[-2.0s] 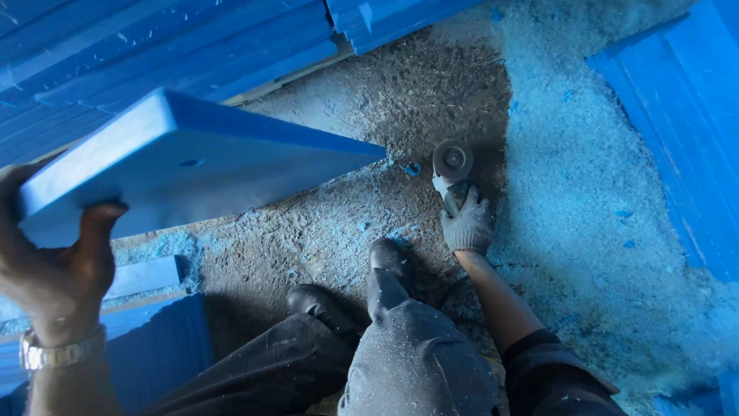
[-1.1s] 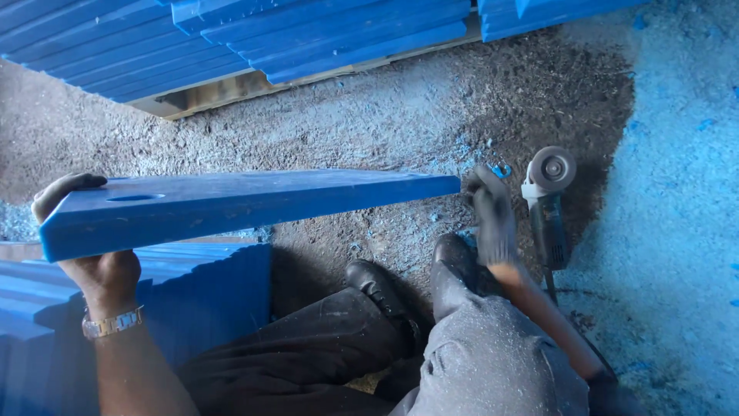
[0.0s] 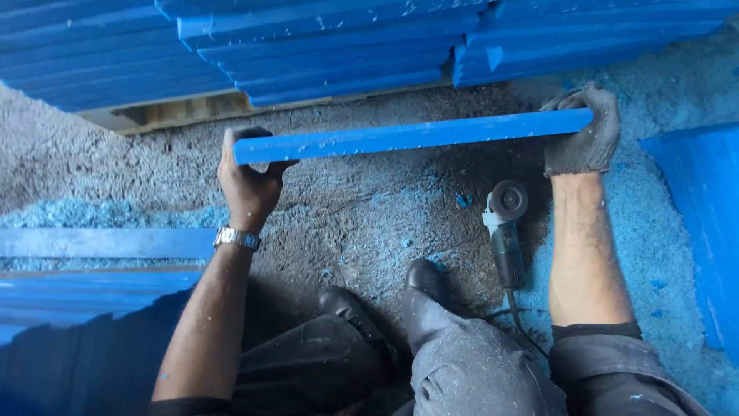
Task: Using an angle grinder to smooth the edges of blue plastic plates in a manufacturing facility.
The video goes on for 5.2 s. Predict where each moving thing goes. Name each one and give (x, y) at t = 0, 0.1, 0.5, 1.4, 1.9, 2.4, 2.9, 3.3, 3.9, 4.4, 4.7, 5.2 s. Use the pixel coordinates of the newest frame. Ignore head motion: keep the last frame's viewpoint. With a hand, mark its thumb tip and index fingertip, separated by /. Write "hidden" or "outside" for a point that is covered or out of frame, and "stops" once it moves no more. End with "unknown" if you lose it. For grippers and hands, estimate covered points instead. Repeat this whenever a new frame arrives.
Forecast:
blue plastic plate with corner holes: (413, 135) (403, 128) (399, 114) (403, 112) (402, 118) (396, 118) (383, 117) (381, 116) (379, 114) (375, 115) (372, 116) (367, 118)
angle grinder: (505, 233) (505, 233) (505, 233) (503, 248) (528, 250) (604, 177) (586, 171) (536, 172) (500, 174) (583, 173) (659, 166) (662, 179)
left hand: (295, 158)/(266, 140) (302, 152)/(256, 128) (295, 135)/(231, 114) (291, 135)/(212, 111) (292, 136)/(233, 110) (285, 140)/(234, 120) (282, 135)/(232, 119) (279, 138)/(231, 120) (281, 135)/(230, 120) (269, 142)/(231, 120) (269, 141)/(230, 121) (263, 143)/(225, 125)
right hand: (592, 91)/(580, 109) (589, 76)/(574, 88) (528, 197)/(550, 196) (509, 267)/(497, 250) (538, 278)/(515, 235) (600, 188)/(565, 172) (564, 191)/(539, 172) (523, 196)/(509, 171) (490, 201)/(487, 175) (548, 194)/(524, 177) (597, 182)/(563, 168) (609, 198)/(573, 181)

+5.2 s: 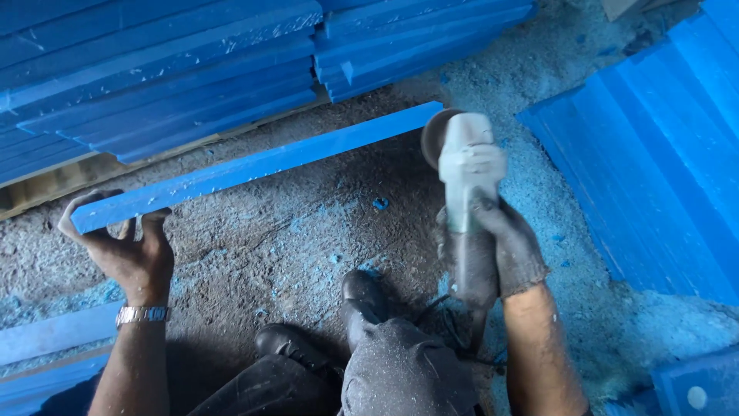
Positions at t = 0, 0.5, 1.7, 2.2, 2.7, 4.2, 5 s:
blue plastic plate with corner holes: (261, 164) (282, 154) (289, 165) (293, 165) (278, 170) (291, 162) (285, 154)
angle grinder: (470, 202) (296, 238) (204, 266) (213, 257) (187, 273) (133, 293) (287, 236)
left hand: (149, 213)/(95, 206) (169, 207)/(106, 197) (175, 208)/(106, 198) (177, 207)/(101, 198) (175, 207)/(101, 200) (175, 206)/(110, 195) (180, 196)/(119, 188)
right hand: (475, 206)/(453, 191) (303, 264)/(306, 226) (246, 257)/(252, 225) (265, 244)/(269, 217) (236, 257)/(242, 225) (169, 249)/(186, 260) (318, 207)/(311, 221)

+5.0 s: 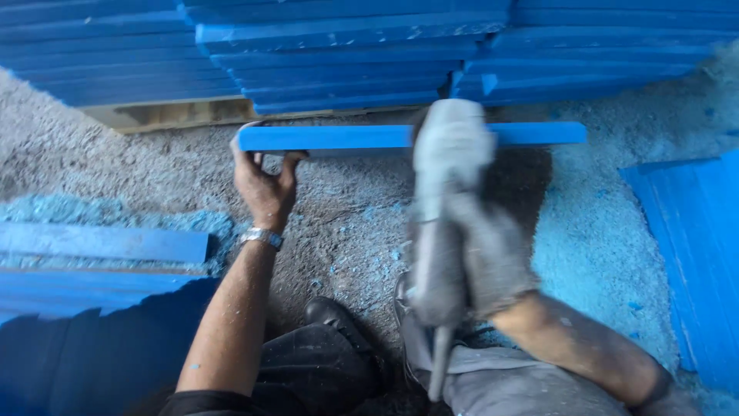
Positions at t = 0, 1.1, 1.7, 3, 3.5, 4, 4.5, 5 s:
blue plastic plate with corner holes: (404, 138) (362, 134) (372, 139) (394, 146) (411, 183) (381, 199) (181, 291) outside
angle grinder: (445, 208) (557, 261) (516, 254) (492, 252) stops
left hand: (303, 149)/(260, 127) (290, 145)/(257, 120) (297, 154)/(261, 123) (302, 148)/(264, 128) (229, 189)/(266, 177) (31, 260)/(80, 257) unknown
right hand: (456, 192)/(430, 204) (559, 273)/(537, 251) (498, 277)/(530, 260) (563, 153)/(524, 140) (530, 168)/(514, 172) (505, 198)/(486, 204) (472, 73)/(446, 77) outside

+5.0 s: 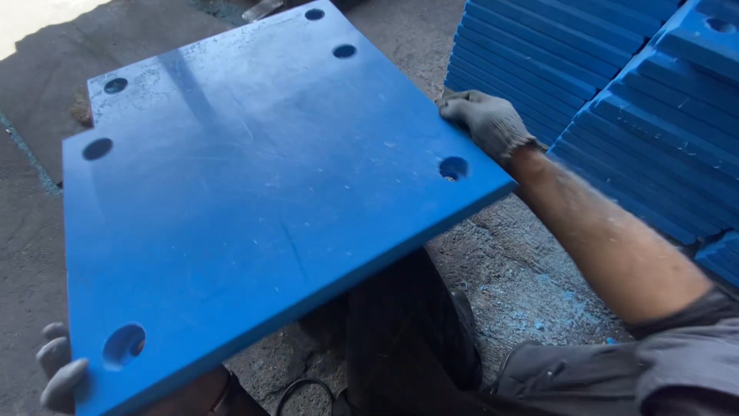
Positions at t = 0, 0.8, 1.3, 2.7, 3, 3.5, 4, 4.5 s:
blue plastic plate with corner holes: (271, 208) (248, 116) (248, 116) (248, 116) (248, 116) (248, 116) (248, 116) hidden
left hand: (124, 379)/(95, 353) (96, 305)/(96, 261) outside unknown
right hand: (452, 121)/(446, 106) (428, 112)/(435, 92) (488, 249)/(482, 261) (702, 279)/(718, 299) (673, 167)/(666, 178) (722, 245)/(700, 258) (554, 392)/(535, 381) (614, 370)/(606, 382)

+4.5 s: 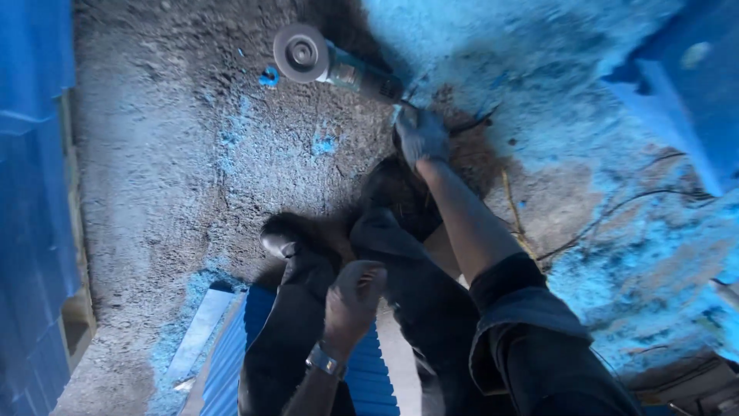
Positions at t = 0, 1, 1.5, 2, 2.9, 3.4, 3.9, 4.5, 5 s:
angle grinder: (341, 69) (362, 76) (369, 74) (376, 75) (383, 74) (382, 85) (379, 81) (349, 62) (349, 62)
left hand: (380, 275)/(376, 270) (403, 262)/(399, 256) (403, 262)/(399, 258) (408, 260)/(405, 256) (409, 261)/(407, 259) (408, 264)/(404, 261) (409, 262)/(406, 260) (361, 271)/(357, 264) (303, 388)/(300, 387)
right hand: (401, 116)/(412, 111) (397, 92)/(420, 86) (406, 89)/(435, 83) (410, 94)/(439, 89) (418, 93)/(440, 89) (417, 105)/(436, 102) (414, 101)/(437, 98) (363, 156)/(381, 160) (380, 257)/(387, 252)

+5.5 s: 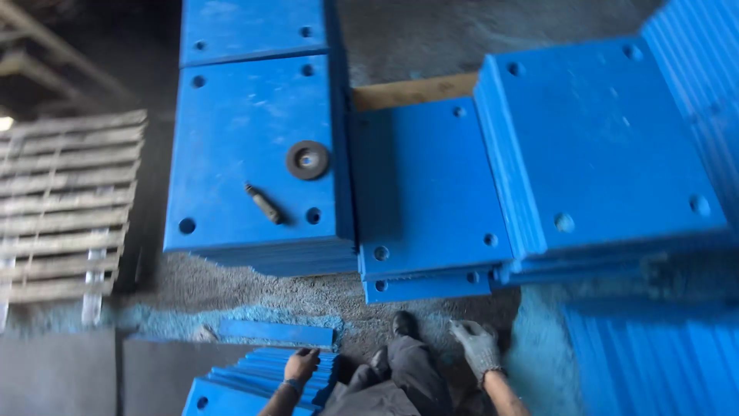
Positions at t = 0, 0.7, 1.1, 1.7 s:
left hand: (320, 345)/(322, 350) (209, 348)/(216, 351) (185, 299)/(193, 303) (135, 304)/(141, 309)
right hand: (454, 327)/(456, 328) (325, 199)/(330, 193) (254, 129)/(265, 110) (282, 91)/(295, 76)

